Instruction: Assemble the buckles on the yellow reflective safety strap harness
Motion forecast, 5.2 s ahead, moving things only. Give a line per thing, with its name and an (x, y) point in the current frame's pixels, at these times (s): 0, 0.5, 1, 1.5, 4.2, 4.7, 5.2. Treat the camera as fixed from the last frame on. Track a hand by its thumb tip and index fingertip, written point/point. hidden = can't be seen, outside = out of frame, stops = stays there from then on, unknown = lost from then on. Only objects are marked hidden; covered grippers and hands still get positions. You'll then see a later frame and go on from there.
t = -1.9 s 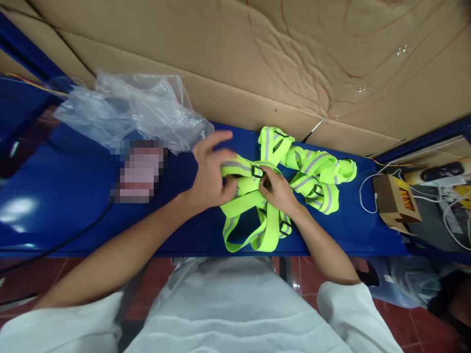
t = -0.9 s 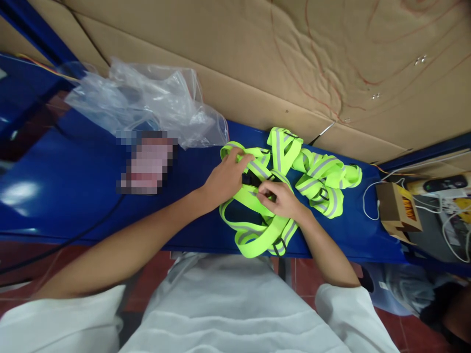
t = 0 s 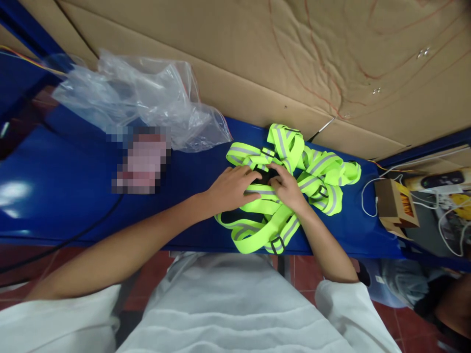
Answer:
yellow reflective strap harness with black buckle: (259, 199) (263, 205) (255, 207) (251, 208) (277, 191) (282, 193) (285, 190)
left hand: (257, 193)/(258, 179) (245, 188)/(250, 196) (263, 188)/(254, 178) (257, 189)/(253, 181) (190, 97)/(187, 110) (257, 188)/(266, 187) (240, 150)/(258, 142)
right hand: (273, 179)/(265, 165) (267, 191)/(261, 171) (268, 181)/(261, 169) (273, 180)/(262, 171) unknown

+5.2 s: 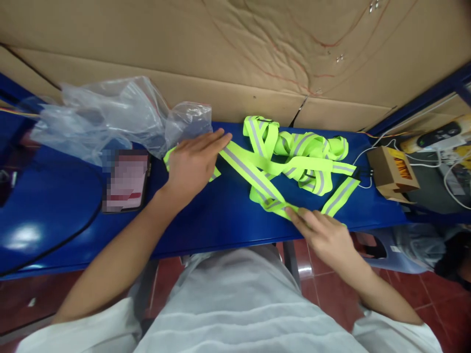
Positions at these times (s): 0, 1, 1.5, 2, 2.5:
left hand: (211, 150)/(229, 138) (241, 221)/(245, 224) (222, 218)/(243, 206) (220, 188)/(217, 189) (210, 184)/(208, 188)
right hand: (306, 221)/(287, 208) (272, 203)/(276, 200) (280, 160)/(278, 157) (224, 201)/(230, 189) (233, 195)/(239, 195)

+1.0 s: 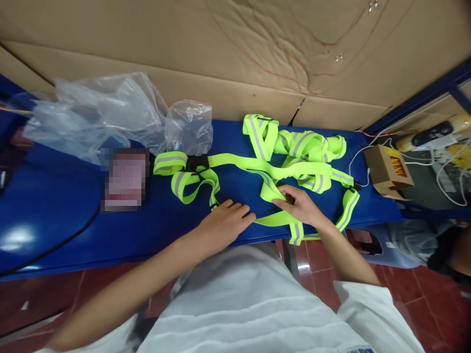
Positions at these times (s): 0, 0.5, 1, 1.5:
yellow reflective strap harness with black buckle: (265, 184) (270, 175) (269, 171) (264, 169)
left hand: (242, 219)/(246, 221) (224, 216)/(245, 204) (221, 186)/(218, 187) (211, 182)/(209, 185)
right hand: (273, 200)/(277, 198) (281, 158)/(278, 155) (226, 199)/(231, 187) (234, 192)/(240, 193)

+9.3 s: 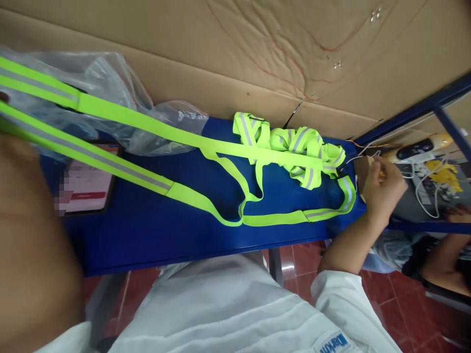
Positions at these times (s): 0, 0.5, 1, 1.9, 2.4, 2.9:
yellow reflective strap harness with black buckle: hidden (218, 167) (245, 179) (242, 196) (242, 193) (237, 198)
right hand: (370, 169)/(368, 161) (344, 172)/(348, 171) (379, 143)/(389, 126) (256, 165)/(249, 135) (257, 169)/(259, 139) (239, 182)/(241, 168)

